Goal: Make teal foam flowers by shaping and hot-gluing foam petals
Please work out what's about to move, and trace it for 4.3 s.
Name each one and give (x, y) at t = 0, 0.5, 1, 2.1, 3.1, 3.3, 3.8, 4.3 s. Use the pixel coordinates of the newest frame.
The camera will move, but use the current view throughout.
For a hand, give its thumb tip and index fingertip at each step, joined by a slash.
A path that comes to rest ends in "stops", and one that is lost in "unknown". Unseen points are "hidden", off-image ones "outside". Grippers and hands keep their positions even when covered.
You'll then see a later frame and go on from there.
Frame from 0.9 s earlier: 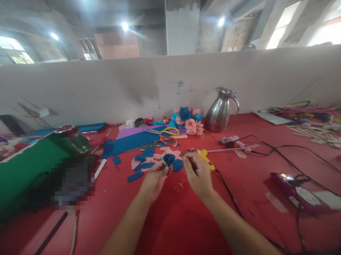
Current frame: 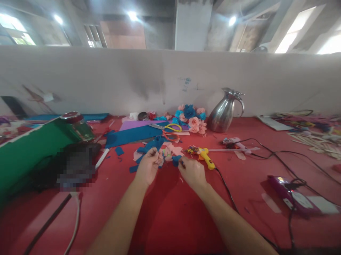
teal foam flower: (157, 143) (158, 145) (153, 153) (162, 153) (167, 153) stops
yellow hot glue gun: (205, 156) (205, 156) (205, 156) (205, 163) (193, 175) (193, 175) (194, 174) (205, 164)
left hand: (162, 154)/(157, 153) (167, 155)/(165, 152) (169, 157)/(166, 158) (172, 171)/(167, 170) (169, 175)/(169, 171) stops
right hand: (182, 164)/(180, 164) (182, 162)/(181, 161) (180, 161)/(178, 157) (204, 164)/(202, 168) (190, 183)/(192, 182) (191, 182)/(192, 180) (193, 181)/(195, 181) (201, 167)/(205, 174)

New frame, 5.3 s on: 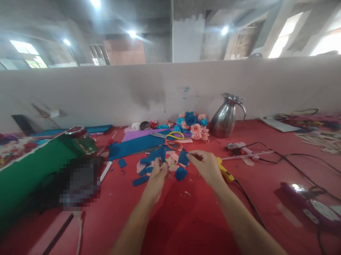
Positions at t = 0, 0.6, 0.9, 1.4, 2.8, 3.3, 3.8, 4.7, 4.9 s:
teal foam flower: (161, 153) (170, 154) (170, 156) (176, 158) (173, 159) (176, 160) (175, 159) (178, 162) (179, 163)
left hand: (168, 162)/(167, 164) (176, 165)/(177, 168) (176, 165)/(177, 166) (178, 167)/(177, 171) (176, 166)/(177, 171) (178, 169)/(179, 168) (177, 168)/(179, 166) (177, 169)/(180, 168) (178, 170)/(181, 171)
right hand: (189, 156)/(186, 157) (188, 154)/(185, 156) (186, 156)/(184, 158) (185, 157)/(183, 158) (181, 166)/(181, 157) (176, 166)/(175, 163) (175, 167)/(175, 161) (174, 168)/(175, 167) (174, 169)/(176, 168)

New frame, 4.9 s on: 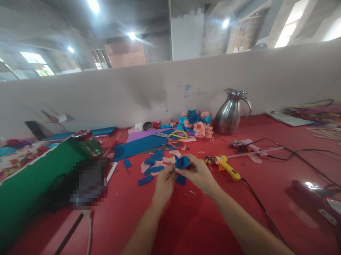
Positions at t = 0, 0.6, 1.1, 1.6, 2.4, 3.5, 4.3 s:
teal foam flower: (182, 162) (183, 164) (168, 152) (172, 153) (177, 161) (172, 156) (172, 163)
left hand: (181, 169)/(184, 171) (182, 170)/(186, 170) (174, 163)/(177, 163) (176, 167)/(174, 162) (172, 166)/(174, 167) (174, 165)/(175, 166) (163, 165)/(166, 169)
right hand: (177, 169)/(179, 168) (177, 170)/(179, 169) (176, 169)/(174, 166) (176, 171)/(175, 170) (187, 157)/(183, 163) (177, 167)/(176, 166) (177, 170)/(177, 173)

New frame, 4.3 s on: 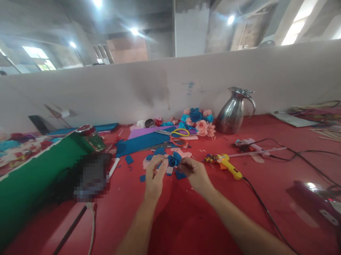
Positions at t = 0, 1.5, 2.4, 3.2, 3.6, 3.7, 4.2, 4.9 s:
teal foam flower: (174, 160) (175, 157) (172, 157) (173, 156) (175, 155) (175, 155) (174, 157) (167, 152)
left hand: (166, 161)/(169, 166) (173, 165)/(176, 161) (176, 167)/(175, 171) (176, 164)/(177, 160) (177, 164)/(179, 165) (177, 165)/(178, 167) (178, 166)/(179, 168) (173, 161)/(172, 161)

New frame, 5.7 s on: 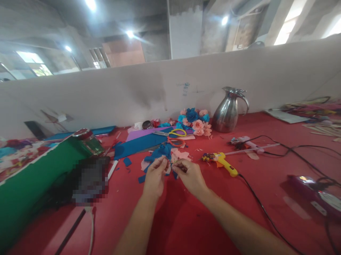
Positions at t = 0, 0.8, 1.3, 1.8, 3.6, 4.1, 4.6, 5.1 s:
teal foam flower: (165, 150) (160, 150) (160, 149) (158, 155) (178, 165) (181, 167) stops
yellow hot glue gun: (224, 161) (224, 161) (224, 161) (224, 161) (227, 159) (216, 180) (213, 184) (212, 182)
teal foam petal: (175, 174) (175, 174) (178, 172) (174, 168) (177, 180) (179, 179) (179, 179) (180, 191)
left hand: (169, 160)/(166, 160) (167, 159)/(164, 158) (165, 158)/(164, 158) (174, 163)/(169, 157) (184, 185)/(181, 182) (184, 185)/(180, 181) (184, 185)/(180, 181) (185, 189)/(180, 181)
right hand: (174, 168)/(173, 168) (186, 166)/(183, 166) (187, 171)/(186, 171) (180, 169)/(181, 160) (222, 170)/(223, 168) (216, 196)/(218, 189) (211, 194)/(214, 196) (211, 192)/(215, 194)

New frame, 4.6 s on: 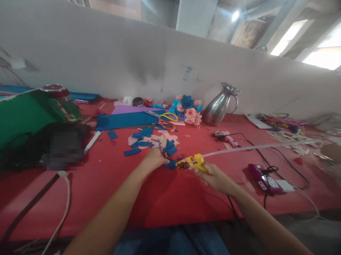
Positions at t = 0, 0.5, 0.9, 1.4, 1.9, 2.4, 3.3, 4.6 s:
teal foam flower: (169, 147) (171, 148) (170, 148) (167, 143) (147, 131) (147, 130) (156, 129) (167, 136)
yellow hot glue gun: (196, 162) (196, 161) (196, 157) (201, 149) (205, 149) stops
teal foam petal: (172, 152) (172, 162) (171, 161) (171, 151) (165, 136) (171, 127) (175, 133) (174, 139)
left hand: (168, 163)/(166, 159) (169, 166)/(166, 159) (169, 166)/(166, 159) (170, 159)/(168, 154) (164, 139)/(156, 143) (162, 137)/(159, 137) (163, 137)/(161, 139) (168, 142)/(165, 145)
right hand: (194, 169)/(194, 172) (194, 168)/(195, 171) (193, 164)/(199, 169) (196, 151)/(200, 157) (179, 148)/(180, 144) (172, 133)/(173, 135) (179, 132)/(178, 134) (176, 136)/(174, 137)

